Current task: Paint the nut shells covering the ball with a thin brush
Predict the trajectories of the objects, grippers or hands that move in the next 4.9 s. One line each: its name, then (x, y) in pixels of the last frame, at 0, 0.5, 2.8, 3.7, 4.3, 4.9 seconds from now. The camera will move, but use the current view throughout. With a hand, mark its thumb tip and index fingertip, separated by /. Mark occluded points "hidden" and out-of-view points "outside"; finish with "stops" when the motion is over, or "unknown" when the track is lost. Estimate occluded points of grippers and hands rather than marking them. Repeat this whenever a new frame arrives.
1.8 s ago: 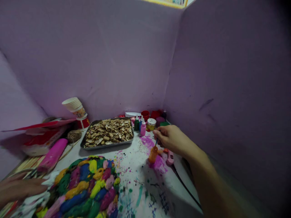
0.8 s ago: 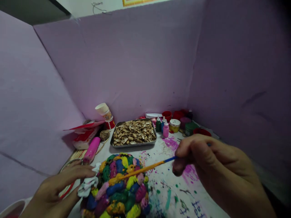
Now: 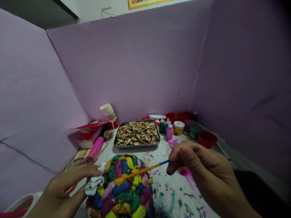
ball covered in painted nut shells: (124, 188) (124, 188) (111, 174) (107, 171) (105, 172) (104, 172)
thin blue and orange paintbrush: (158, 165) (155, 169) (157, 142) (146, 150) (148, 154) (143, 157)
crumpled white tissue: (95, 182) (95, 182) (84, 159) (83, 157) (82, 158) hidden
left hand: (87, 179)/(95, 174) (85, 181)/(93, 175) (88, 165)/(92, 156) (91, 167)/(92, 154) (92, 168)/(93, 153) (93, 166)/(94, 151)
right hand: (178, 146)/(171, 166) (175, 151)/(170, 172) (176, 136)/(171, 136) (155, 163)/(144, 155) (162, 136)/(157, 147) (153, 142)/(153, 152)

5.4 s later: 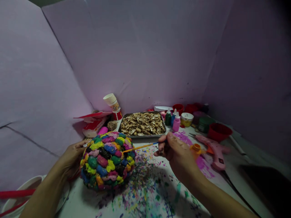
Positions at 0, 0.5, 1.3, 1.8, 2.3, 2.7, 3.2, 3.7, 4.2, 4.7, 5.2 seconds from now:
thin blue and orange paintbrush: (150, 145) (151, 147) (149, 148) (153, 152) (142, 146) (138, 144) (148, 141) (147, 144) (149, 142) (149, 142) (147, 148)
left hand: (98, 154)/(98, 140) (97, 155)/(99, 139) (96, 156)/(94, 144) (95, 156)/(97, 141) (95, 155)/(95, 143) (96, 154)/(97, 141) (96, 155)/(97, 142) (97, 153)/(98, 141) (98, 149)/(97, 139) (98, 151)/(98, 139) (98, 147)/(98, 138)
right hand: (167, 133)/(160, 141) (171, 137)/(163, 148) (172, 141)/(160, 151) (176, 143)/(164, 156) (154, 128)/(151, 138) (147, 124)/(147, 135) (158, 121)/(157, 132) (162, 127)/(155, 139) (164, 127)/(156, 139) (164, 129)/(155, 140) (162, 132)/(154, 144)

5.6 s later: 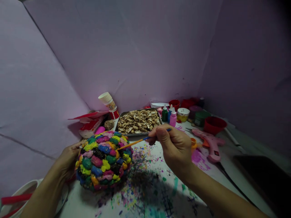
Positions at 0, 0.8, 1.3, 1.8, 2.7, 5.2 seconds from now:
thin blue and orange paintbrush: (142, 140) (142, 140) (139, 140) (134, 157) (130, 179) (152, 115)
left hand: (94, 152)/(94, 140) (93, 155)/(94, 140) (92, 155)/(93, 141) (94, 154)/(95, 141) (94, 153)/(94, 139) (70, 176)/(80, 166)
right hand: (155, 128)/(149, 138) (160, 126)/(152, 138) (152, 121)/(152, 132) (162, 173)/(146, 176) (147, 213)/(138, 204) (176, 113)/(159, 115)

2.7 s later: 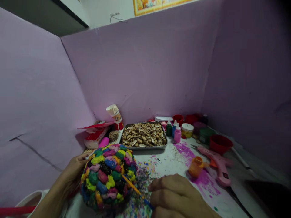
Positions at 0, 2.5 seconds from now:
thin blue and orange paintbrush: (141, 195) (162, 133)
left hand: (100, 165)/(100, 150) (80, 188)/(90, 178)
right hand: outside (183, 134)/(167, 134)

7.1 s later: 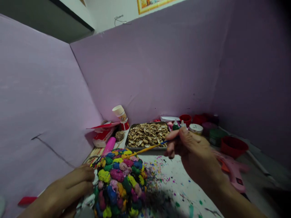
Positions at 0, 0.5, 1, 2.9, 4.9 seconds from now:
ball covered in painted nut shells: hidden hidden (119, 182) (117, 174) hidden
thin blue and orange paintbrush: (157, 145) (150, 151) (149, 145) hidden (221, 148)
crumpled white tissue: hidden hidden (92, 188) (107, 184) hidden
right hand: (177, 127)/(165, 138) (162, 134)/(158, 144) (162, 130)/(160, 139) unknown

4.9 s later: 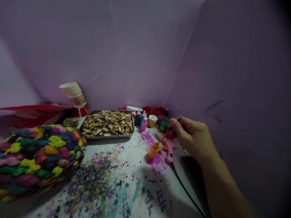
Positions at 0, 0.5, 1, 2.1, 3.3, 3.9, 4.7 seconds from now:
thin blue and orange paintbrush: (167, 133) hidden hidden (86, 148) (90, 146) (89, 147) (51, 184)

